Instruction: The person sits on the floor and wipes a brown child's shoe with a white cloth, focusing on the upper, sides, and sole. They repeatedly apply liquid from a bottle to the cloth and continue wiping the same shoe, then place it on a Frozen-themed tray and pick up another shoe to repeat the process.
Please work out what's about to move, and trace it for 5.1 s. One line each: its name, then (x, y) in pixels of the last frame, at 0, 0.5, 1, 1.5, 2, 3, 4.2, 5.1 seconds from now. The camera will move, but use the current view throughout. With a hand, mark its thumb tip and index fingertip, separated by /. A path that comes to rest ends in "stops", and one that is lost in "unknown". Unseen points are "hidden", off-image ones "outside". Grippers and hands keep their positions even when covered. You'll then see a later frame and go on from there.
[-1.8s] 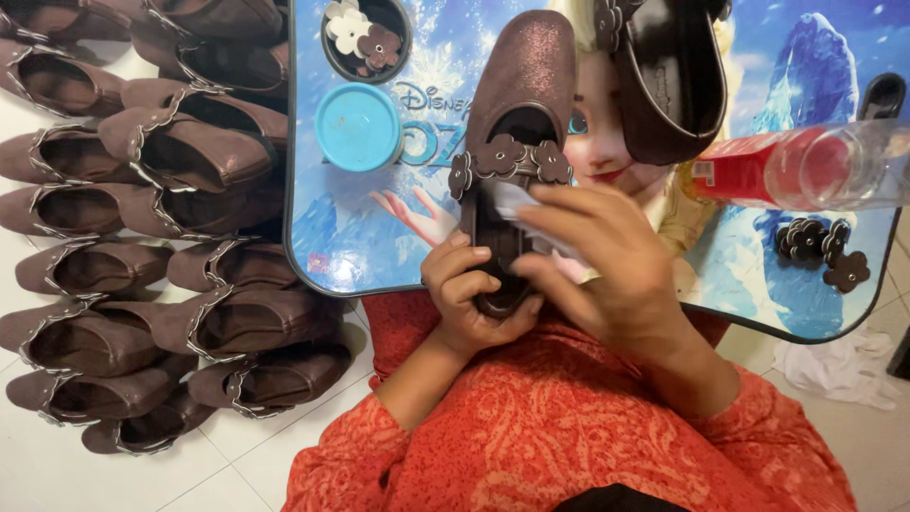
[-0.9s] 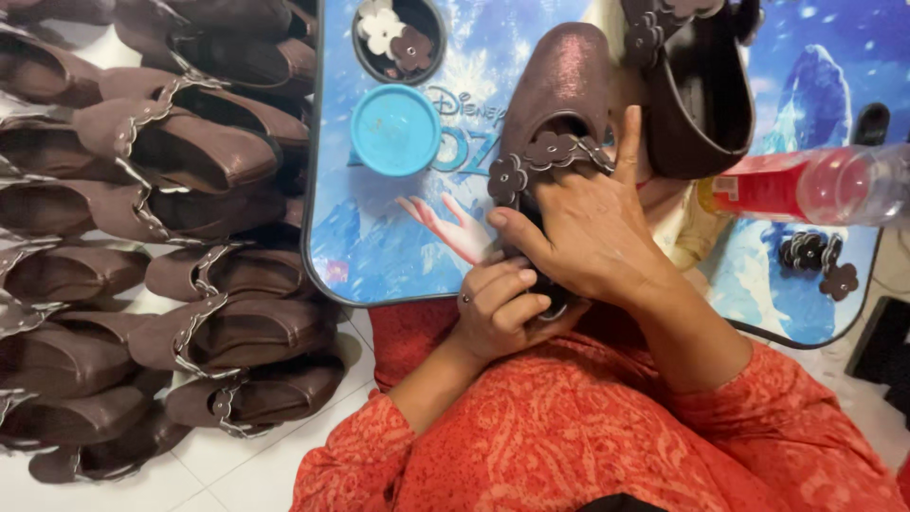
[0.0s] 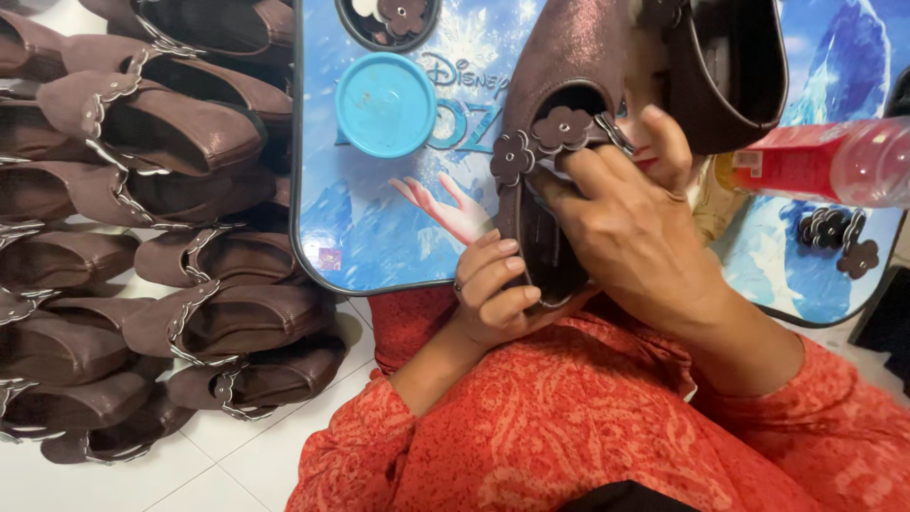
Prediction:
brown shoe with flower strap: (557, 131) (564, 143) (574, 148) (602, 152) (617, 151) (581, 146) (610, 90) (666, 27)
brown shoe with flower strap: (718, 60) (718, 60) (718, 60) (718, 60) (718, 60) (718, 60) (718, 60) (781, 6)
small white cloth: hidden (548, 242) (553, 244) (638, 267) (655, 134) (576, 135) (640, 236) hidden
left hand: (586, 288)/(527, 295) (589, 286)/(520, 274) (600, 289)/(528, 275) (616, 250)/(570, 164) (640, 329)/(614, 223) (606, 302)/(545, 244) (620, 257)/(606, 214) (755, 163)/(830, 95)
right hand: (559, 197)/(541, 184) (570, 239)/(553, 239) (575, 241)/(560, 242) (668, 283)/(663, 263) (652, 205)/(638, 153) (567, 197)/(557, 202) (649, 257)/(652, 229) (640, 272)/(665, 254)

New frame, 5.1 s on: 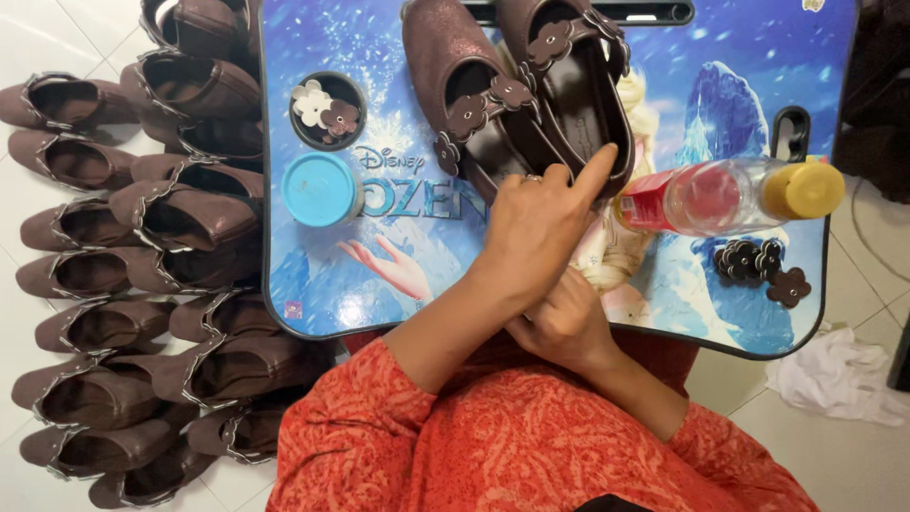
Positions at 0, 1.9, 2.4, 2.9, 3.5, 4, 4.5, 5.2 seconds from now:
brown shoe with flower strap: (476, 107) hidden outside (40, 17) (40, 17) (40, 17) (40, 17) hidden
brown shoe with flower strap: (572, 78) hidden outside outside outside hidden hidden hidden
brown shoe with flower strap: (199, 23) (199, 23) (199, 23) (199, 23) (185, 13) (56, 43) (508, 46) (509, 174)
brown shoe with flower strap: (192, 85) (192, 85) (192, 85) (192, 85) (146, 73) (241, 92) (421, 126) (429, 137)
small white cloth: hidden hidden hidden (431, 232) (448, 253) (442, 286) (505, 384) (673, 369)
right hand: (506, 309)/(518, 290) (406, 203)/(372, 223) (397, 215)/(363, 236) (410, 235)/(407, 205) (458, 267)/(449, 255) (461, 304)/(449, 293) (537, 389)/(529, 377) (719, 346)/(708, 328)

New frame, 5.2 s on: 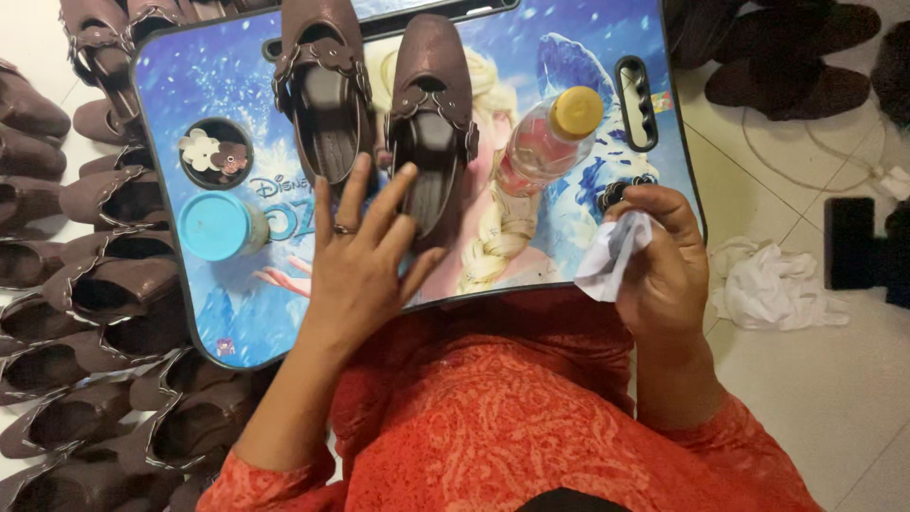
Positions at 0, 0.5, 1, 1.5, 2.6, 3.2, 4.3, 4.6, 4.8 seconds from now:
brown shoe with flower strap: (428, 125) (433, 139) (433, 139) (433, 139) (433, 139) (433, 139) (435, 173) (409, 204) (403, 198)
small white cloth: (614, 256) (563, 270) (540, 272) (534, 255) (648, 107) (601, 116) (625, 79) (625, 133) (624, 169)
plastic bottle with red label and yellow cap: (546, 145) (546, 145) (546, 145) (546, 145) (546, 145) (557, 127) (565, 97) (538, 104) (538, 104)
left hand: (434, 252)/(404, 237) (533, 286)/(520, 254) (529, 267)/(530, 272) (519, 255)/(518, 252) (390, 250)/(379, 251) (389, 209)/(378, 196) (433, 286)/(406, 255) (375, 312)/(346, 269) (415, 264)/(390, 244)
right hand: (647, 222)/(633, 208) (567, 274)/(568, 251) (561, 289)/(563, 253) (554, 283)/(558, 264) (610, 97)/(624, 68) (560, 113)/(604, 74) (608, 92)/(632, 53) (590, 103)/(601, 73) (587, 160)/(604, 144)

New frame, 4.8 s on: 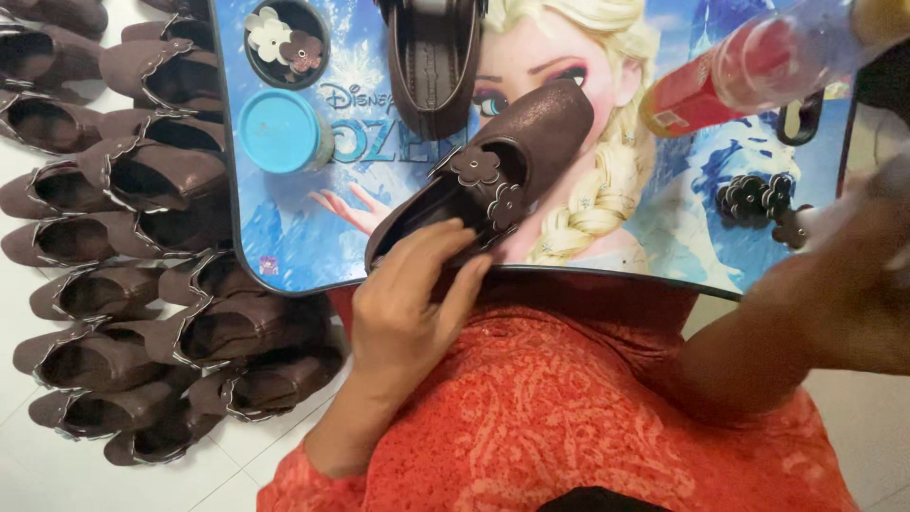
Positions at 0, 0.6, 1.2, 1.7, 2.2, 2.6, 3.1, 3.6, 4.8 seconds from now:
brown shoe with flower strap: (486, 178) (511, 151) (506, 160) (498, 169) (496, 171) (499, 213) (508, 237) (506, 243) (521, 243)
small white cloth: (825, 225) (502, 189) (547, 191) (494, 243) (514, 209) (565, 180) (578, 209) (525, 216) (502, 283)
left hand: (481, 257)/(457, 228) (486, 174)/(484, 192) (479, 162)/(473, 178) (471, 166)/(462, 186) (473, 167)/(465, 180) (535, 256)/(516, 263) (531, 282)/(520, 294) (541, 288)/(540, 285) (492, 279)/(525, 260)
right hand: (763, 194)/(809, 184) (527, 200)/(518, 182) (537, 203)/(532, 186) (505, 257)/(496, 245) (541, 218)/(530, 202) (591, 189)/(586, 174) (576, 207)/(574, 194) (526, 216)/(513, 196) (509, 273)/(499, 258)

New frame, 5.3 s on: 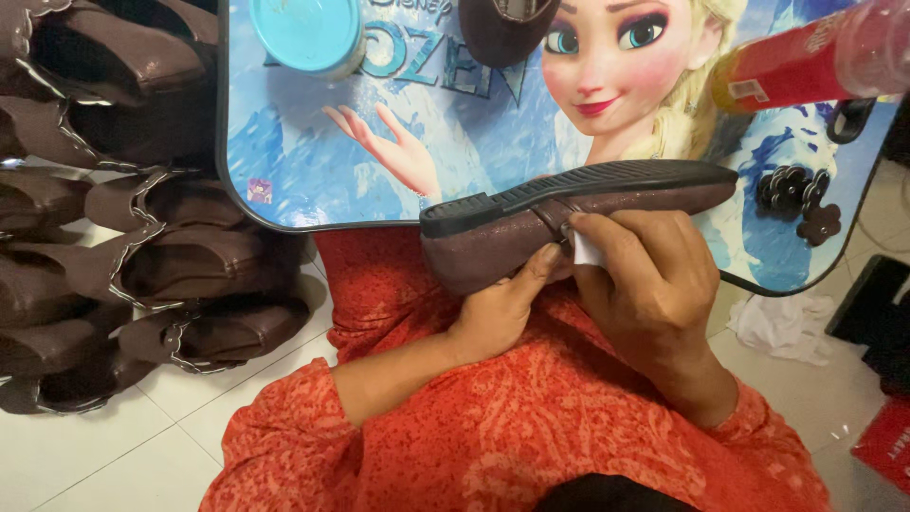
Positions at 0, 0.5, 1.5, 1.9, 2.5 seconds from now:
small white cloth: (586, 247) (579, 258) (559, 286) (570, 273) (566, 295)
right hand: (583, 246)/(582, 224) (591, 254)/(583, 232) (573, 289)/(572, 268) (575, 273)/(569, 250) (570, 298)/(567, 274)

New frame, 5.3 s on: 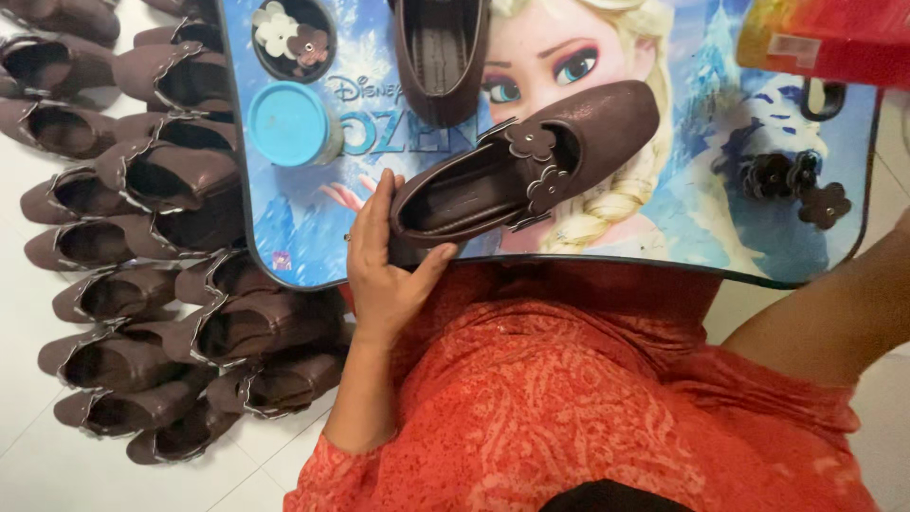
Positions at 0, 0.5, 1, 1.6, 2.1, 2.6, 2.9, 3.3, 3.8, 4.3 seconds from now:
brown shoe with flower strap: (523, 164) (527, 164) (497, 174) (497, 170) (497, 162) (491, 168) (484, 167) (486, 166) (507, 168) (541, 186)
small white cloth: hidden hidden hidden (570, 173) (532, 191) (533, 212) (627, 85) (513, 212) (484, 278) (588, 310)
left hand: (457, 248)/(384, 174) (474, 262)/(397, 186) (393, 246)/(407, 226) (386, 239)/(406, 224) (376, 227)/(411, 218) (369, 224)/(405, 234) (360, 226)/(401, 217) (365, 228)/(398, 228) (404, 233)/(422, 262) (518, 293)/(505, 287)

